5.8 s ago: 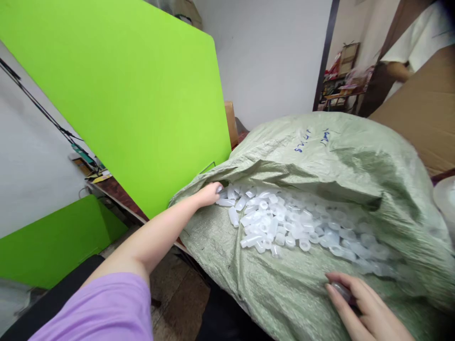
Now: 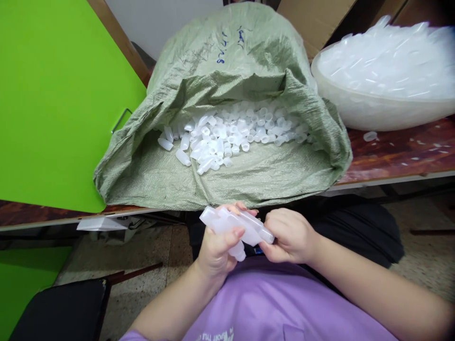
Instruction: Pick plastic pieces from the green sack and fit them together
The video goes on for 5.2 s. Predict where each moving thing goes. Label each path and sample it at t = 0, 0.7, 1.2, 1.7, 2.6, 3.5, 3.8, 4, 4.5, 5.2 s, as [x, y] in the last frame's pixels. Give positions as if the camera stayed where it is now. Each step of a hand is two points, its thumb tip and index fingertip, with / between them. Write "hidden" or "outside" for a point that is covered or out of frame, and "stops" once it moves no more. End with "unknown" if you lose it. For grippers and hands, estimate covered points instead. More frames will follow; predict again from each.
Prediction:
bunch of small translucent plastic bottles: [231, 227] [260, 243] [255, 246] [248, 242] [248, 234] [247, 232] [248, 235] [249, 223] [249, 233] [247, 225]
translucent plastic cap: hidden hidden hidden [265, 137] [268, 242] [265, 243] [263, 245] [268, 227] hidden hidden
left hand: [246, 232]/[238, 216] [268, 247]/[275, 235] [267, 270]/[271, 249] [258, 263]/[254, 247] [260, 253]/[257, 243] [257, 251]/[253, 245] [258, 255]/[253, 248] [256, 237]/[255, 227] [264, 245]/[254, 236] [245, 211]/[250, 226]
right hand: [261, 241]/[273, 245] [286, 230]/[280, 225] [281, 153]/[280, 145] [259, 141]/[264, 134] [272, 247]/[267, 246] [263, 250]/[260, 240] [260, 251]/[263, 252] [267, 232]/[266, 217] [292, 168]/[287, 160] [265, 206]/[255, 200]

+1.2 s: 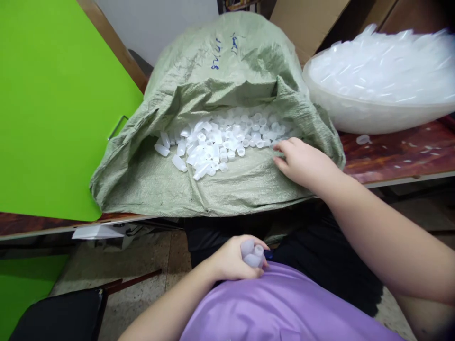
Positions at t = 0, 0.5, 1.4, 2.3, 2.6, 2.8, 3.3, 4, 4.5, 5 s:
bunch of small translucent plastic bottles: [252, 253] [245, 248] [245, 241] [244, 238] [245, 241] [246, 228] [245, 240] [243, 231] stops
translucent plastic cap: hidden [259, 143] [265, 248] [262, 248] [260, 251] [266, 232] hidden hidden hidden hidden
left hand: [264, 278]/[268, 255] [255, 270]/[252, 253] [257, 260]/[254, 249] [254, 257]/[250, 251] [255, 262]/[250, 255] [253, 243]/[253, 232] [261, 252]/[251, 242] [241, 217]/[247, 232] [242, 223]/[247, 226] [243, 226]/[247, 227]
right hand: [275, 158]/[275, 149] [253, 146]/[258, 139] [269, 254]/[264, 252] [260, 256]/[258, 246] [257, 257]/[260, 258] [265, 237]/[263, 222] [286, 174]/[281, 165] [260, 213]/[250, 206] [267, 246]/[249, 238] [262, 240]/[257, 233]

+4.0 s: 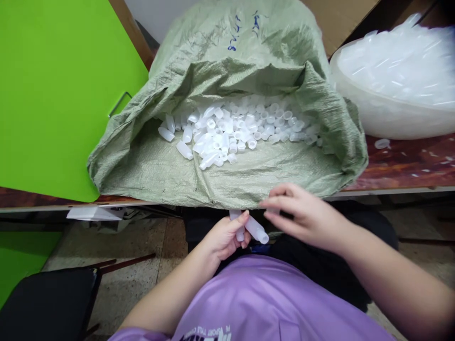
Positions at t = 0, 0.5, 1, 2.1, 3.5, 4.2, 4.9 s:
bunch of small translucent plastic bottles: [248, 226] [245, 225] [245, 227] [246, 223] [248, 234] [256, 233] [258, 225]
translucent plastic cap: hidden hidden hidden hidden [230, 152] [266, 238] [270, 227]
left hand: [248, 212]/[252, 227] [246, 217]/[252, 221] [246, 220]/[250, 222] [248, 216]/[251, 218] [255, 222]/[255, 234] [257, 222]/[256, 233] [255, 219]/[258, 228]
right hand: [271, 209]/[260, 201] [274, 243]/[256, 233] [266, 237]/[261, 229] [264, 227]/[264, 232] [229, 161]/[231, 155] [281, 252]/[264, 247] [271, 232]/[268, 228]

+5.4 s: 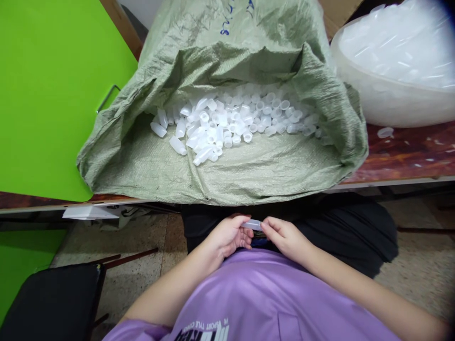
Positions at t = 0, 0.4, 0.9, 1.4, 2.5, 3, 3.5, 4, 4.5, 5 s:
left hand: [250, 217]/[253, 227] [254, 223]/[258, 233] [257, 221]/[256, 233] [243, 210]/[247, 209] [161, 120]/[155, 126] [181, 110]/[176, 112] [179, 120]/[173, 114] [178, 132]/[162, 109] [180, 132]/[171, 114] [179, 131]/[171, 120]
right hand: [262, 226]/[263, 232] [262, 233]/[272, 242] [263, 225]/[273, 242] [274, 213]/[270, 214] [264, 172]/[265, 168] [266, 174]/[265, 170] [268, 173]/[267, 169] [268, 176]/[266, 172] [268, 176]/[267, 172] [271, 173]/[270, 170]

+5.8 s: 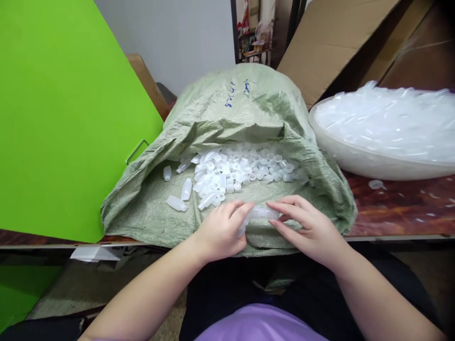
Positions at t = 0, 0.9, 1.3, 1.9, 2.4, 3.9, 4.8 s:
translucent plastic cap: [273, 212] [269, 214] [269, 217] [265, 215] [260, 213] hidden hidden
bunch of small translucent plastic bottles: [250, 217] [249, 217] [248, 217] [245, 215] [240, 213] [218, 239] [237, 284]
left hand: [240, 231]/[254, 205] [246, 234]/[259, 208] [245, 231]/[257, 209] [244, 226]/[252, 205] [243, 222]/[244, 199] [227, 244]/[224, 233] [232, 263]/[231, 267]
right hand: [276, 222]/[265, 207] [270, 218]/[268, 210] [270, 221]/[269, 217] [263, 220]/[262, 212] [258, 217]/[258, 209] [287, 182]/[289, 178] [272, 306]/[254, 319]

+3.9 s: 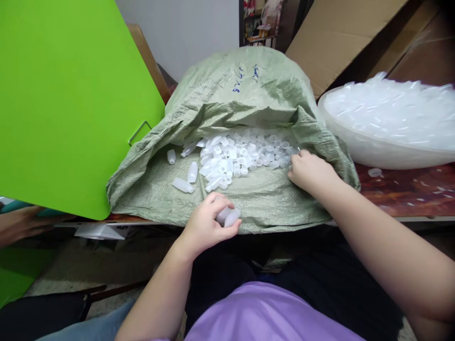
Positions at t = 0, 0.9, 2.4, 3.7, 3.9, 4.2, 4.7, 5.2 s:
bunch of small translucent plastic bottles: [228, 217] [248, 255] [255, 258] [252, 256] [250, 255] [253, 259] [252, 259] [255, 254]
translucent plastic cap: hidden [266, 255] [269, 236] hidden hidden hidden hidden hidden
left hand: [237, 221]/[234, 211] [244, 236]/[241, 241] [254, 233]/[255, 241] [255, 237]/[258, 240] [254, 240]/[256, 242] [256, 237]/[257, 245] [255, 237]/[256, 247] [254, 235]/[254, 237]
right hand: [293, 167]/[294, 165] [281, 273]/[267, 281] [273, 234]/[268, 245] [267, 263]/[249, 247] [274, 264]/[256, 251] [281, 278]/[264, 271] [273, 271]/[262, 262] [270, 256]/[266, 256]

